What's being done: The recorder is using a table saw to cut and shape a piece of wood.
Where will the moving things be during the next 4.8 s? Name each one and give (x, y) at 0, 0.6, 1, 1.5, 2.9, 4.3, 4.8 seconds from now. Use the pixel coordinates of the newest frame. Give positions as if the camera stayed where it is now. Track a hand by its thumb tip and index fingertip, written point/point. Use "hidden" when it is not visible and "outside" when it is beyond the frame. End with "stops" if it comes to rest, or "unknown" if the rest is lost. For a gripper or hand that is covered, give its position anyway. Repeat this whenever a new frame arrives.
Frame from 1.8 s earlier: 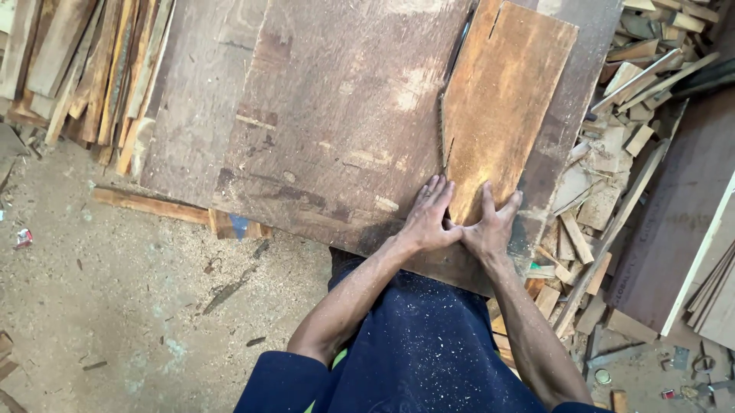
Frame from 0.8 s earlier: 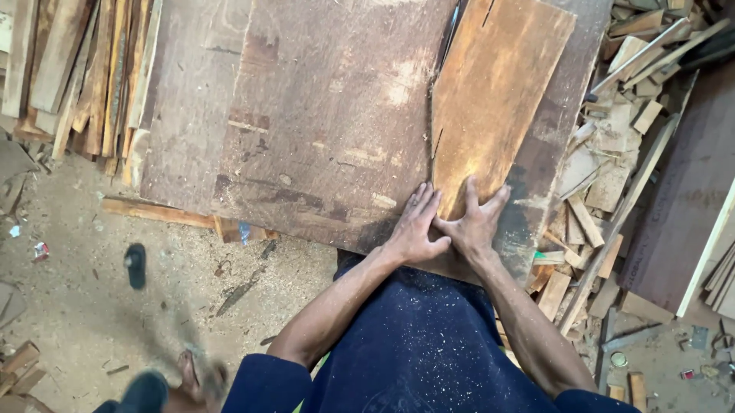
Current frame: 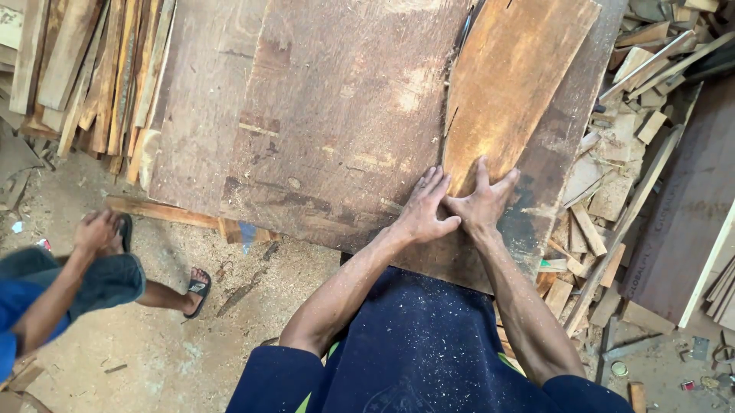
orange-brown wooden board with curved edge: (512, 80) (501, 110) (502, 94) (506, 96) (509, 95) (510, 94) (511, 99)
left hand: (457, 221)/(443, 173) (446, 259)/(433, 207) (441, 240)/(429, 192) (436, 227)/(427, 179) (410, 200)/(410, 157) (411, 195)/(414, 152) (409, 198)/(413, 159)
right hand: (443, 193)/(483, 157) (434, 214)/(472, 183) (433, 199)/(468, 168) (429, 190)/(467, 161) (412, 169)/(448, 154) (412, 162)/(450, 147) (416, 175)/(457, 161)

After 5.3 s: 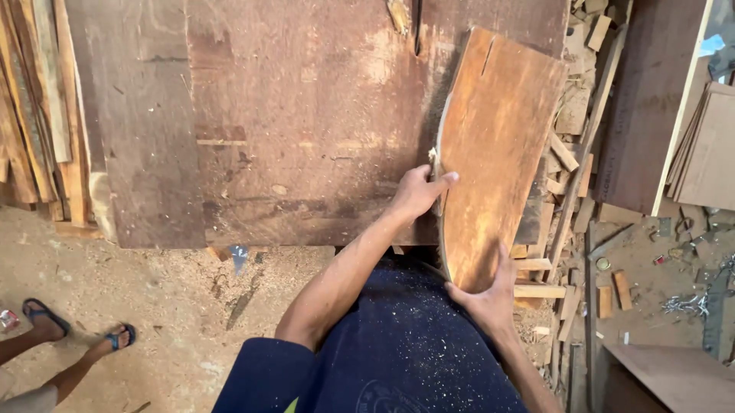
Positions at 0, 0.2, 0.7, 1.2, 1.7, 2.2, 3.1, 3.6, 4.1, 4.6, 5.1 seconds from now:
orange-brown wooden board with curved edge: (496, 155) (504, 162) (485, 159) (490, 179) (476, 139) (353, 176) (317, 147) (326, 143) (339, 72) (360, 35) (364, 27)
small pale wood offcut: (434, 163) (447, 167) (497, 260) hidden hidden hidden hidden hidden hidden hidden hidden
yellowish wood chip: (399, 16) (399, 16) (399, 16) (399, 16) (399, 16) (399, 16) (382, 24) hidden hidden hidden hidden
left hand: (454, 176)/(440, 172) (464, 183)/(445, 181) (483, 273)/(472, 264) (547, 173)/(521, 134) (462, 243)/(414, 177) (317, 194)/(282, 138) (370, 5)/(373, 8) (309, 95)/(281, 37) (311, 189)/(292, 110) (330, 146)/(313, 60) (339, 136)/(315, 48)
right hand: (451, 282)/(504, 238) (465, 278)/(506, 253) (502, 251)/(503, 244) (512, 250)/(509, 244) (440, 298)/(438, 277) (421, 246)/(442, 190) (343, 243)/(382, 202) (358, 241)/(381, 198) (377, 190)/(391, 157) (392, 149)/(408, 114) (402, 134)/(412, 101)

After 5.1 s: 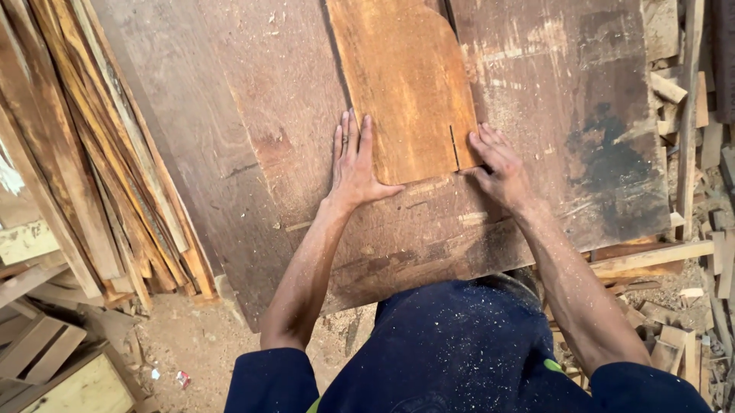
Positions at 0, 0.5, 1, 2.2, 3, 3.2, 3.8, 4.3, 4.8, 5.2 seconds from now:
orange-brown wooden board with curved edge: (404, 78) (398, 73) (400, 76) (398, 75) (384, 81) (379, 82) (369, 61) (366, 53) (383, 170) (378, 185)
splintered wooden corner offcut: hidden hidden hidden hidden hidden hidden hidden hidden (474, 193) (468, 220)
left hand: (403, 190)/(362, 117) (405, 184)/(359, 111) (414, 188)/(363, 118) (435, 176)/(376, 119) (436, 181)/(375, 131) (441, 173)/(375, 132) (435, 152)/(369, 113) (437, 157)/(371, 118) (430, 251)/(375, 219) (406, 245)/(397, 232)
right hand: (466, 168)/(471, 135) (465, 155)/(475, 132) (481, 154)/(482, 137) (498, 128)/(495, 114) (496, 132)/(493, 113) (493, 123)/(489, 103) (489, 94)/(483, 78) (492, 105)/(485, 86) (465, 217)/(484, 178) (449, 253)/(472, 221)

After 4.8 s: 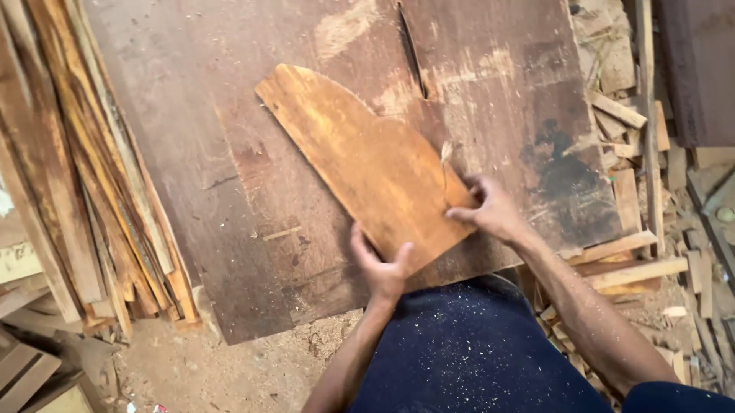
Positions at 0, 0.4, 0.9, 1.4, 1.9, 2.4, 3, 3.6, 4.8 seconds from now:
orange-brown wooden board with curved edge: (370, 170) (366, 186) (368, 201) (356, 200) (357, 227) (323, 266) (307, 255) (352, 274) (532, 155)
splintered wooden corner offcut: (457, 189) (454, 218) (458, 255) (448, 237) (437, 279) (379, 343) (306, 286) hidden hidden
left hand: (417, 246)/(363, 217) (394, 243)/(385, 232) (375, 262)/(379, 247) (368, 260)/(373, 245) (350, 283)/(368, 266) (332, 315)/(339, 297) (334, 309)/(341, 293) (354, 344)/(374, 341) (491, 273)/(434, 216)
right hand: (450, 212)/(466, 176) (436, 250)/(457, 220) (446, 269)/(446, 245) (442, 274)/(450, 246) (443, 288)/(432, 279) (397, 330)/(375, 314) (344, 328)/(343, 311) (396, 241)/(399, 207) (529, 192)/(554, 169)

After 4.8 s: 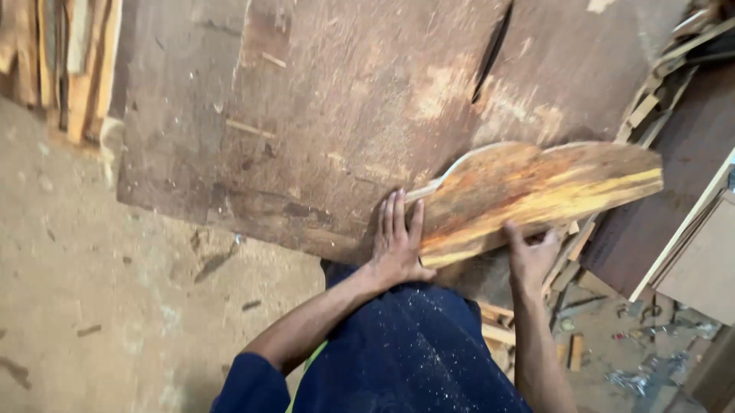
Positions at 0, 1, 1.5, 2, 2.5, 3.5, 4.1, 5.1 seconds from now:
orange-brown wooden board with curved edge: (531, 195) (560, 101) (561, 90) (567, 86) (568, 81) (558, 187) (578, 261) (446, 337)
thin wood splinter: hidden hidden hidden hidden hidden (458, 212) (388, 251) hidden
left hand: (434, 276)/(418, 201) (475, 206)/(449, 133) (481, 196)/(452, 117) (482, 187)/(456, 110) (485, 182)/(458, 108) (474, 221)/(446, 225) (420, 239)/(407, 248) (577, 203)/(590, 203)
right hand: (503, 224)/(532, 216) (548, 139)/(572, 130) (555, 127)/(578, 122) (558, 124)/(580, 117) (559, 116)/(581, 108) (514, 245)/(515, 244) (517, 294)/(508, 297) (406, 333)/(404, 333)

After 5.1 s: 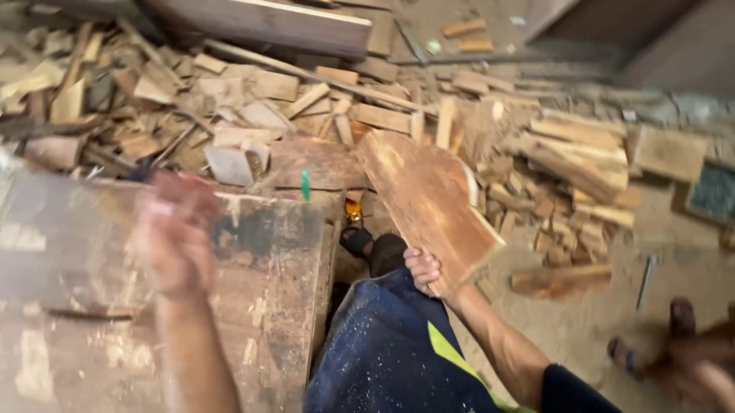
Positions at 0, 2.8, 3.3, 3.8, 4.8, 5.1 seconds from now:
orange-brown wooden board with curved edge: (427, 206) (490, 201) (478, 199) (531, 215) hidden hidden
uncut brown wooden plank: hidden hidden hidden (370, 172) (228, 359) (357, 367)
right hand: (424, 246)/(420, 251) (470, 207)/(469, 207) (477, 217)/(481, 198) (487, 221)/(483, 216) (470, 264)/(447, 237) unknown

